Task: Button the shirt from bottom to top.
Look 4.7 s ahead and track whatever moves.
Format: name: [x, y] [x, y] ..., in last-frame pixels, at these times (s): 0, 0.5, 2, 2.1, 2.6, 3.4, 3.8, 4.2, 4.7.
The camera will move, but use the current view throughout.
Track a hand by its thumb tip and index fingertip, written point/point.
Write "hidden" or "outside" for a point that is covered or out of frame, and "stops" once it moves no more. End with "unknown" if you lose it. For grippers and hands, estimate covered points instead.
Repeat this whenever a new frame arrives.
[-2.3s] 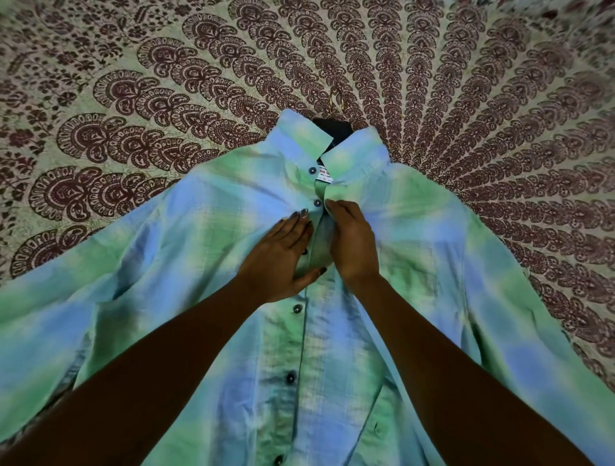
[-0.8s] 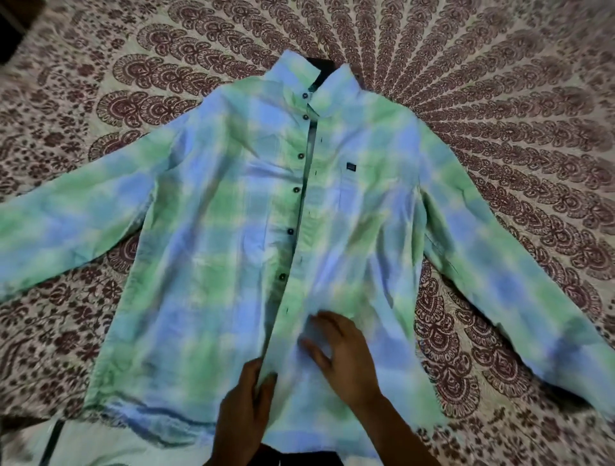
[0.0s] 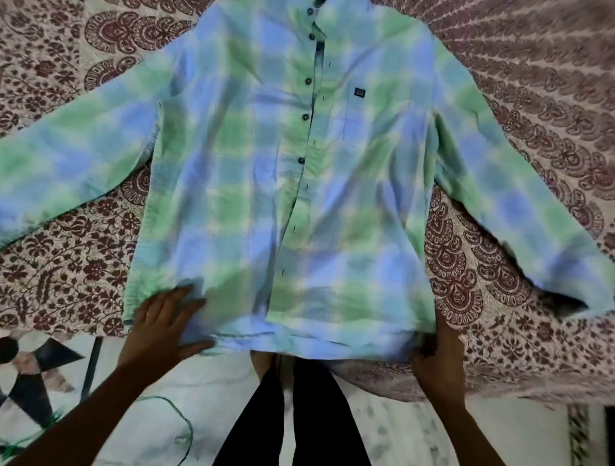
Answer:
green and blue plaid shirt: [308, 135] [303, 144] [297, 157] [299, 156] [302, 153] [299, 151] [294, 153] stops
left hand: [209, 333]/[198, 303] [131, 318]/[124, 304] [272, 337]/[274, 316] [292, 338]/[283, 301] [283, 329]/[288, 314] [263, 326]/[272, 314] [215, 293]/[226, 269] [100, 225]/[102, 230] [127, 231]/[123, 237]
right hand: [415, 339]/[429, 307] [431, 326]/[444, 312] [352, 335]/[349, 319] [399, 334]/[420, 312] [460, 345]/[449, 319] [293, 319]/[290, 316] [272, 299]/[270, 293] [241, 282]/[262, 241] [239, 288]/[262, 242]

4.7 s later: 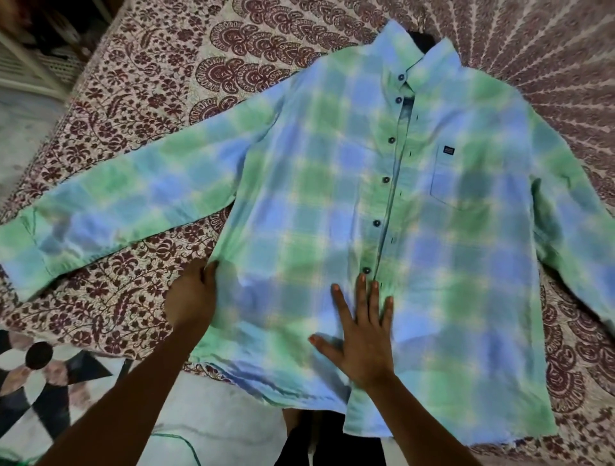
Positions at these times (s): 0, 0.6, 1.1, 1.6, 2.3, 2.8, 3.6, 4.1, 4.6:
green and blue plaid shirt: [386, 199] [384, 199] [385, 198] [390, 185] [392, 188] [387, 200] [390, 203] [392, 205] [392, 207]
left hand: [210, 261]/[202, 266] [240, 155]/[225, 160] [401, 171]/[392, 149] [400, 98]/[405, 82] [390, 152]/[386, 136] [376, 265]/[373, 231] [251, 307]/[220, 279] [280, 343]/[262, 321] [333, 389]/[328, 400]
right hand: [313, 335]/[338, 287] [440, 218]/[461, 201] [420, 163]/[436, 149] [414, 98]/[419, 96] [424, 125]/[426, 113] [398, 246]/[400, 227] [370, 271]/[382, 267] [339, 375]/[367, 356] [393, 388]/[389, 375]

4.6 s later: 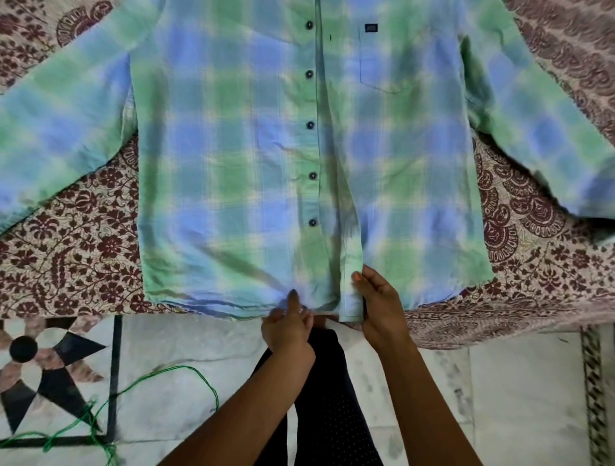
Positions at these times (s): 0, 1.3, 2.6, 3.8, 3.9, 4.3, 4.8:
left hand: [297, 293]/[294, 302] [240, 290]/[241, 304] [311, 230]/[314, 225] [319, 223]/[313, 226] [316, 225]/[310, 228] [307, 228]/[295, 217] [311, 228]/[304, 222]
right hand: [350, 277]/[345, 267] [305, 245]/[327, 237] [327, 228]/[326, 224] [316, 234]/[317, 232] [314, 235]/[316, 232] [316, 232]/[319, 233] [323, 228]/[325, 233]

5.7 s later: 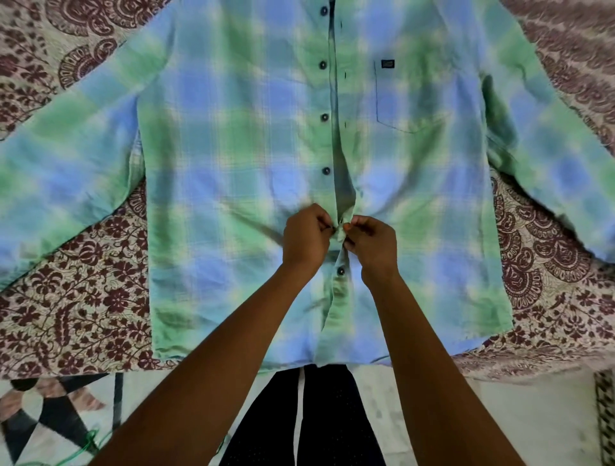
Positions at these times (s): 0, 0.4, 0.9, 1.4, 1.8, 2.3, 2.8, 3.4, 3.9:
left hand: [325, 227]/[328, 226] [327, 221]/[329, 220] [327, 223]/[330, 220] [325, 223]/[331, 220] [328, 224]/[331, 221] [328, 223]/[330, 219] [338, 215]/[330, 227] [327, 227]/[318, 213] [322, 228]/[318, 219]
right hand: [346, 230]/[348, 225] [348, 230]/[363, 219] [344, 229]/[359, 218] [347, 239]/[367, 224] [346, 231]/[367, 222] [341, 230]/[363, 221] [339, 230]/[363, 220] [335, 228]/[361, 219] [334, 230]/[365, 226]

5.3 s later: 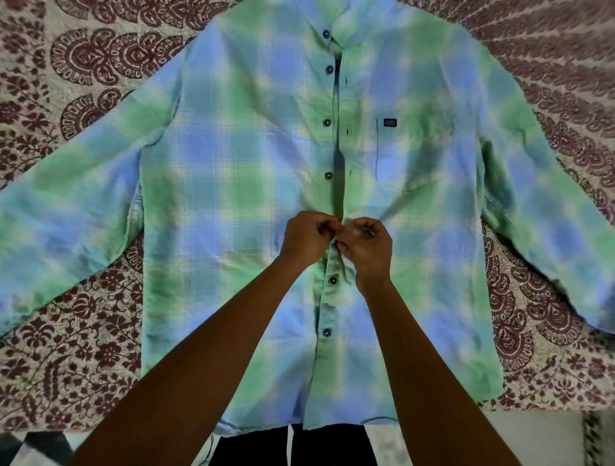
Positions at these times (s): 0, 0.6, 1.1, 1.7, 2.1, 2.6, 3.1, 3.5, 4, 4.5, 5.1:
left hand: [329, 225]/[334, 219] [330, 232]/[330, 225] [331, 221]/[326, 230] [327, 225]/[325, 225] [327, 222]/[322, 227] [323, 228]/[318, 215] [322, 174]/[324, 173] [330, 173]/[333, 168] [332, 176]/[330, 169] [333, 176]/[334, 170] [328, 174]/[329, 170]
right hand: [335, 230]/[352, 225] [340, 235]/[357, 228] [334, 232]/[358, 225] [325, 238]/[352, 226] [332, 237]/[351, 232] [344, 212]/[349, 205] [342, 182]/[344, 173] [341, 182]/[341, 176] [336, 182]/[337, 176] [341, 186]/[342, 175] [337, 182]/[337, 173]

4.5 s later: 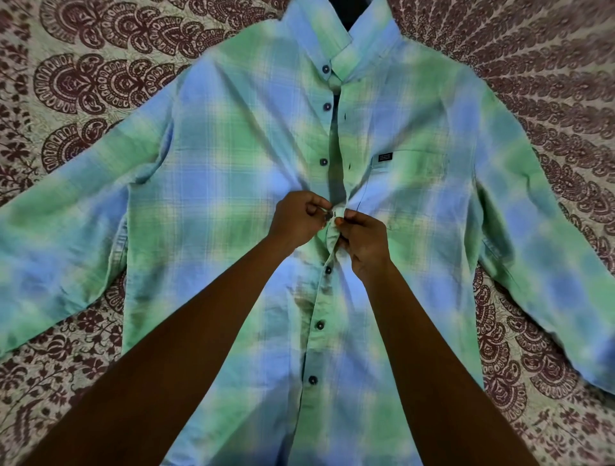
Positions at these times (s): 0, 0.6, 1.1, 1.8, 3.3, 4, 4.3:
left hand: [327, 217]/[328, 210] [321, 215]/[323, 210] [324, 208]/[317, 207] [309, 191]/[309, 179] [331, 160]/[331, 153] [333, 152]/[325, 162] [328, 156]/[324, 149]
right hand: [335, 227]/[335, 218] [330, 225]/[331, 215] [323, 219]/[326, 214] [344, 173]/[344, 176] [339, 172]/[341, 161] [332, 167]/[333, 165] [333, 165]/[336, 167]

